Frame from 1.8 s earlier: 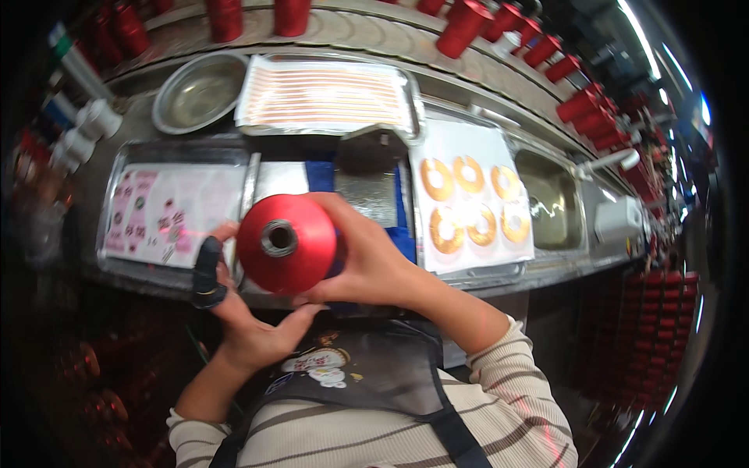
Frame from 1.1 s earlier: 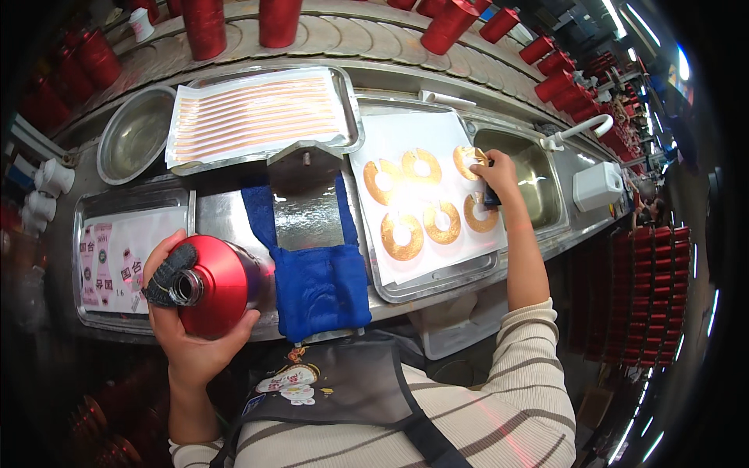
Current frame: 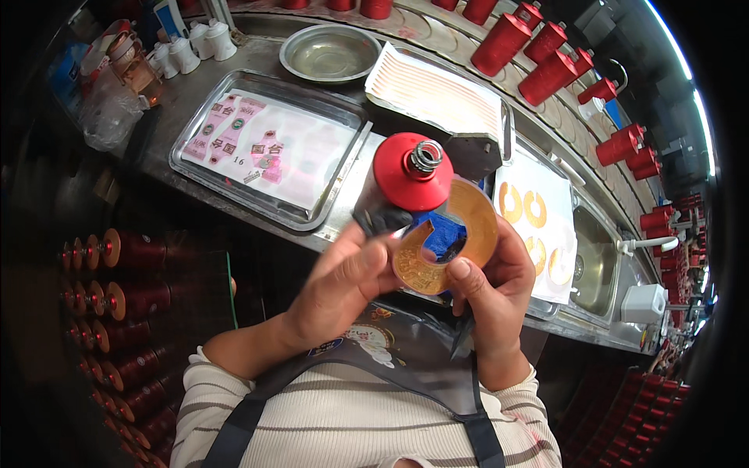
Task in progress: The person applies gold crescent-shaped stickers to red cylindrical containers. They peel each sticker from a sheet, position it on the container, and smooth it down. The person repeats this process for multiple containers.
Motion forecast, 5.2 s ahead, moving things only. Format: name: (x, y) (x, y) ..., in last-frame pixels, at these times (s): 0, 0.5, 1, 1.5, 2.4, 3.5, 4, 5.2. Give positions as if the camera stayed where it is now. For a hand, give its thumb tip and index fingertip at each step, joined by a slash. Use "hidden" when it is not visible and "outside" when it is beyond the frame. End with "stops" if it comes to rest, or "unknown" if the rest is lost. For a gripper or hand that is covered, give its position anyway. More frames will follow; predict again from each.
gold crescent sticker: (451, 239) (429, 197) (421, 172) (418, 167) (415, 164) (432, 162) (432, 158) (437, 174)
dark blue scraper card: (463, 328) (457, 299) (449, 272) (447, 263) (462, 242) (454, 251) (460, 251) (475, 227)
left hand: (375, 239)/(402, 215) (394, 191)/(371, 171) (389, 173)/(359, 139) (410, 212)/(383, 147) (415, 193)/(400, 144) unknown
right hand: (457, 254)/(467, 204) (442, 232)/(471, 167) (450, 198)/(489, 144) (437, 202)/(478, 142) (460, 175)/(478, 136) (441, 191)/(462, 135) (452, 189)/(464, 136) (443, 165)/(444, 134)

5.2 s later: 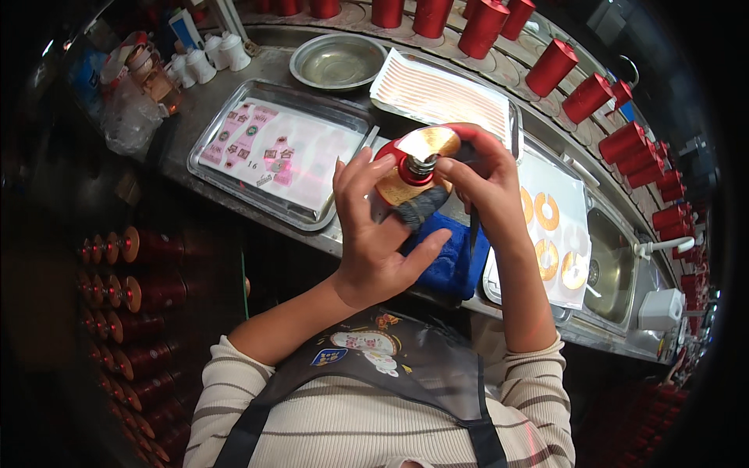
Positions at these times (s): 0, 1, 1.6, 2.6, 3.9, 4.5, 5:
gold crescent sticker: (417, 166) (401, 187) (400, 186) (403, 183) (399, 190) (399, 187) (402, 183)
dark blue scraper card: (474, 225) (461, 248) (453, 253) (457, 248) (445, 262) (455, 251) (461, 229)
left hand: (437, 235)/(423, 199) (405, 205)/(389, 148) (418, 239)/(372, 164) (389, 227)/(408, 134) (397, 208)/(403, 151) stops
right hand: (439, 163)/(441, 134) (425, 198)/(432, 165) (418, 200)/(428, 162) (440, 195)/(452, 172) (415, 210)/(433, 174) (434, 189)/(435, 167) (455, 221)/(464, 188)

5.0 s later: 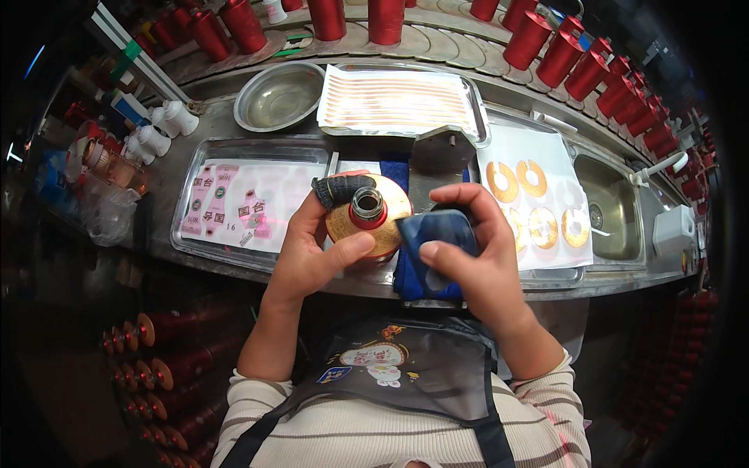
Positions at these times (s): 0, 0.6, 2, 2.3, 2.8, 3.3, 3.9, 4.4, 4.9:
red cylindrical bottle: (366, 220) (369, 222) (384, 211) (389, 204) stops
gold crescent sticker: (367, 215) (371, 219) (389, 205) (391, 195) stops
dark blue scraper card: (439, 243) (434, 228) (424, 224) (408, 243) (416, 234) (428, 212) (420, 215) (426, 218) (433, 220)
left hand: (368, 239)/(365, 178) (370, 241)/(366, 180) (405, 251)/(372, 178) (417, 234)/(366, 178) (422, 221)/(366, 176) (402, 252)/(370, 162) (417, 239)/(349, 170) (421, 247)/(371, 169) (413, 248)/(367, 166)
right hand: (430, 238)/(432, 200) (419, 214)/(433, 190) (430, 242)/(412, 229) (419, 249)/(391, 233) (416, 245)/(387, 227) (417, 222)/(411, 201) (411, 225)/(405, 205) (413, 232)/(410, 212) (416, 230)/(419, 211)

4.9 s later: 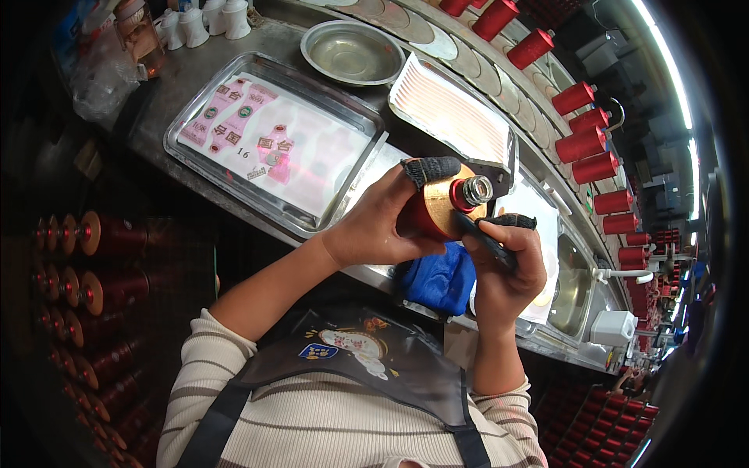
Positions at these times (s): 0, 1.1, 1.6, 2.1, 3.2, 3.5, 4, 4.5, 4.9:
red cylindrical bottle: (442, 205) (433, 202) (431, 199) (435, 200) (443, 197) (443, 197) (439, 196) (457, 194) (467, 256)
gold crescent sticker: (454, 200) (423, 206) (421, 198) (429, 195) (435, 199) (440, 194) (437, 186) (448, 137) (473, 200)
dark blue scraper card: (486, 239) (491, 197) (492, 201) (481, 224) (499, 172) (477, 245) (467, 243) (501, 267) (477, 291)
left hand: (443, 253)/(442, 165) (426, 246)/(427, 171) (415, 247)/(428, 188) (438, 240)/(428, 166) (435, 245)/(439, 168) (446, 239)/(444, 182) (442, 234)/(416, 162) (472, 217)/(428, 136) (492, 242)/(453, 211)
right hand: (462, 240)/(481, 227) (476, 186)/(486, 177) (481, 187)/(489, 179) (467, 217)/(479, 207) (483, 175)/(493, 164) (471, 252)/(475, 237) (455, 249)/(456, 232) (491, 266)/(503, 245) (461, 292)/(477, 257)

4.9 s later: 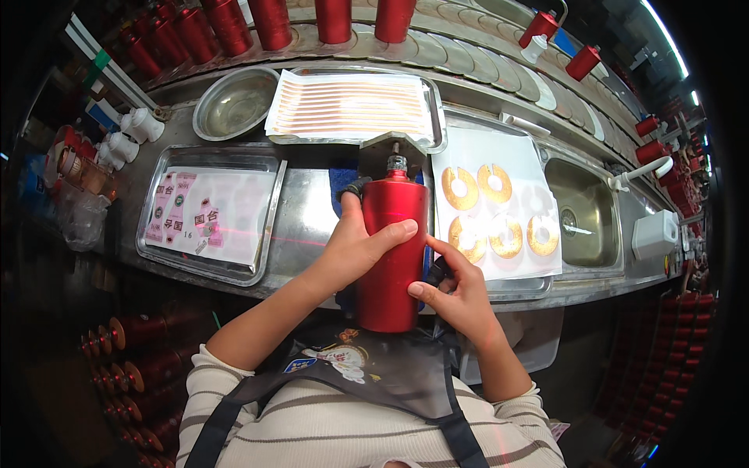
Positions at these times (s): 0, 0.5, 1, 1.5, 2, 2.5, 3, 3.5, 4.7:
red cylindrical bottle: (391, 249) (391, 233) stops
gold crescent sticker: (394, 181) (403, 162) (411, 162) hidden hidden hidden hidden hidden hidden
dark blue scraper card: (433, 278) (442, 287) (465, 280) (464, 279) (461, 276) (462, 277) (466, 279) (462, 296) (458, 246)
pink label decal with gold characters and green seal: (178, 205) (178, 205) (178, 205) (178, 205) (180, 195) (179, 192) (175, 194) (151, 199) (400, 245)
left hand: (416, 222)/(374, 203) (413, 212)/(368, 175) (180, 190)/(171, 184) (192, 183)/(184, 166) (196, 177)/(187, 163) (194, 171)/(186, 163) (189, 170)/(184, 167) (160, 167)/(150, 164) (380, 297)/(362, 261)
right hand: (409, 288)/(424, 239) (422, 262)/(430, 222) (453, 238)/(454, 213) (453, 240)/(456, 218) (450, 237)/(451, 218) (451, 238)/(452, 219) (456, 240)/(457, 219) (451, 255)/(451, 222) (427, 206)/(412, 168)

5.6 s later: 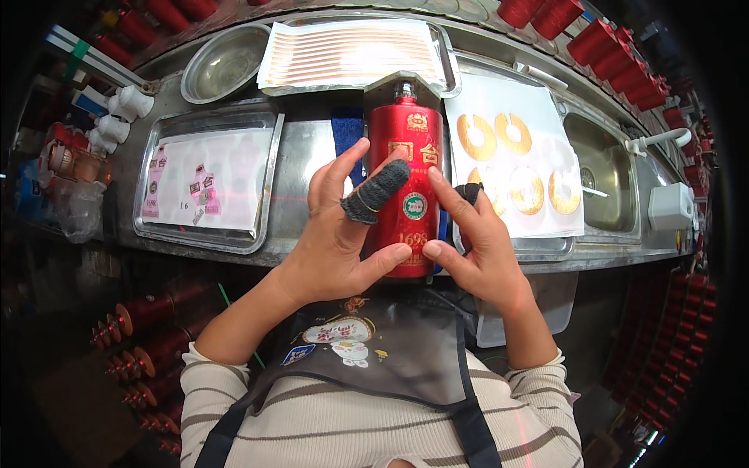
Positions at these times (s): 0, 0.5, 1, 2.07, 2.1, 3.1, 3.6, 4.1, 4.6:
dark blue scraper card: (460, 238) (456, 236) (454, 229) (454, 227) (454, 228) (455, 246) (513, 196) (457, 116) (427, 133)
left hand: (406, 251)/(408, 170) (395, 238)/(369, 149) (410, 261)/(413, 180) (403, 262)/(397, 169) (403, 263)/(396, 170) (394, 253)/(386, 167) (401, 272)/(360, 172) (405, 273)/(361, 174) (396, 265)/(355, 171)
right hand: (426, 251)/(432, 175) (416, 247)/(424, 165) (417, 244)/(422, 163) (421, 246)/(430, 166) (422, 246)/(431, 166) (421, 255)/(435, 175) (529, 177)/(514, 160) (439, 108)/(445, 86) (435, 141)/(419, 134)

